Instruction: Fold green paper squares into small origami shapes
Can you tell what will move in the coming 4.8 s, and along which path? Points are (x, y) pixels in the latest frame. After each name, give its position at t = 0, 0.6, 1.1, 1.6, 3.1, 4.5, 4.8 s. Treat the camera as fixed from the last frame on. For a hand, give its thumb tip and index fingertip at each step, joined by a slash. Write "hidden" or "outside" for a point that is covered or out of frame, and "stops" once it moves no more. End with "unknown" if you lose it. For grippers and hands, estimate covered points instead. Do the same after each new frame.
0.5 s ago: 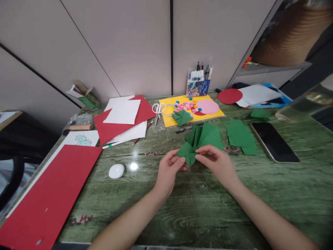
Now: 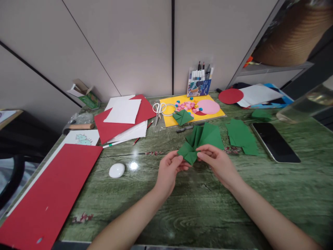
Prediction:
small green origami piece: (188, 153) (188, 156) (187, 158) (188, 159) (187, 158) (190, 164) (188, 159)
left hand: (184, 156)/(186, 154) (189, 163)/(186, 156) (186, 165)/(187, 158) (185, 165)/(187, 158) (185, 162)/(184, 159) (187, 164)/(185, 160) (192, 167)/(190, 161)
right hand: (197, 154)/(196, 151) (197, 156)/(196, 155) (196, 161)/(197, 159) (197, 164)/(197, 165) (194, 171)/(192, 165) (196, 166)/(195, 164) (195, 164)/(194, 164)

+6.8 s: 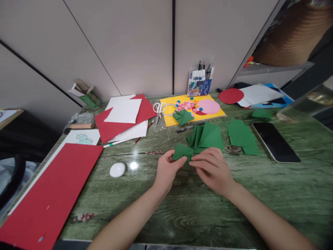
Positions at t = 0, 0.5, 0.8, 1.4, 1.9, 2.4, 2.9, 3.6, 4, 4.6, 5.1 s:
small green origami piece: (184, 153) (188, 157) (188, 157) (188, 158) (188, 158) (190, 154) (190, 154) (192, 156) (190, 153) (190, 154) (193, 157)
left hand: (188, 158)/(185, 156) (191, 162)/(189, 158) (192, 163)/(190, 158) (191, 162)/(188, 158) (191, 163)/(189, 157) (193, 164)/(188, 158) (195, 167)/(192, 158) (196, 169)/(192, 162) (194, 167)/(192, 160) (195, 167)/(192, 159) (194, 167)/(190, 164)
right hand: (197, 165)/(191, 165) (191, 161)/(193, 162) (191, 163)/(192, 161) (191, 165)/(193, 163) (190, 165)/(192, 162) (192, 162)/(194, 157) (192, 162)/(193, 156) (191, 160)/(195, 163) (191, 161)/(190, 161) (190, 162)/(191, 162) (192, 162)/(201, 166)

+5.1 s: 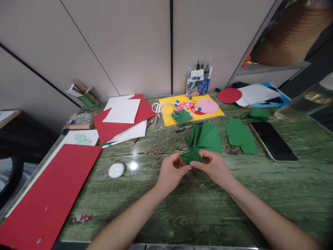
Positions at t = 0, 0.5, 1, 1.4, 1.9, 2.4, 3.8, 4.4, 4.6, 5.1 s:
small green origami piece: (191, 157) (193, 159) (193, 158) (190, 153) (189, 153) (188, 151) (187, 152) (191, 155) stops
left hand: (192, 167)/(188, 164) (195, 171)/(191, 158) (195, 169)/(190, 159) (194, 167)/(190, 159) (190, 161)/(189, 158) (189, 161)/(183, 156) (188, 161)/(183, 155) (196, 170)/(190, 157) stops
right hand: (190, 162)/(200, 166) (190, 160)/(195, 164) (190, 161)/(191, 161) (191, 158)/(192, 162) (190, 157)/(203, 164) (190, 159)/(191, 165) (188, 159)/(194, 164) (190, 158)/(188, 161) (190, 159)/(187, 160) (190, 162)/(189, 164)

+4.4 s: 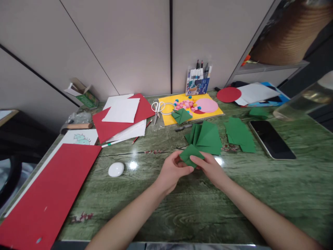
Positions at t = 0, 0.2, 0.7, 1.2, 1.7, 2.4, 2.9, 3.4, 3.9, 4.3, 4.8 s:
small green origami piece: (191, 154) (192, 155) (192, 153) (191, 152) (191, 152) (193, 155) (165, 134) (162, 130) stops
creased green paper square: (208, 135) (208, 135) (208, 135) (208, 135) (208, 135) (208, 135) (208, 135) (208, 140) (202, 139) (186, 151) (187, 162)
left hand: (195, 169)/(190, 156) (196, 169)/(190, 156) (194, 168)/(191, 156) (194, 167)/(190, 155) (194, 167)/(190, 155) (195, 169)/(190, 159) (166, 143)/(159, 133) (165, 145)/(167, 135) (174, 149)/(175, 140) (180, 152)/(178, 142) (183, 156)/(184, 150)
right hand: (190, 157)/(187, 160) (190, 158)/(187, 159) (190, 160)/(189, 163) (192, 161)/(196, 168) (192, 161)/(195, 168) (190, 158)/(188, 156) (217, 133)/(216, 128) (212, 136)/(211, 121) (218, 135)/(217, 122) (202, 148)/(201, 133) (206, 162)/(197, 153)

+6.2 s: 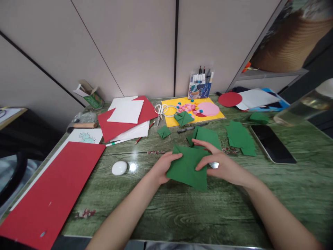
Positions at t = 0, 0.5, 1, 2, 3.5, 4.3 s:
creased green paper square: (188, 166) (187, 163) (190, 162) (191, 160) (194, 161) (195, 162)
left hand: (184, 155)/(188, 154) (189, 159)/(193, 158) (190, 157)/(195, 160) (190, 159)/(189, 152) stops
right hand: (204, 170)/(198, 172) (196, 168)/(201, 169) (195, 163)/(202, 164) (192, 163)/(189, 156) (199, 155)/(199, 156) (196, 159)/(193, 156)

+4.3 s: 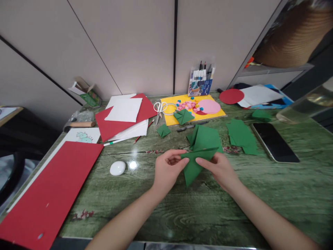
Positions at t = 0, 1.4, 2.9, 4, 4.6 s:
left hand: (189, 159)/(186, 152) (191, 164)/(192, 155) stops

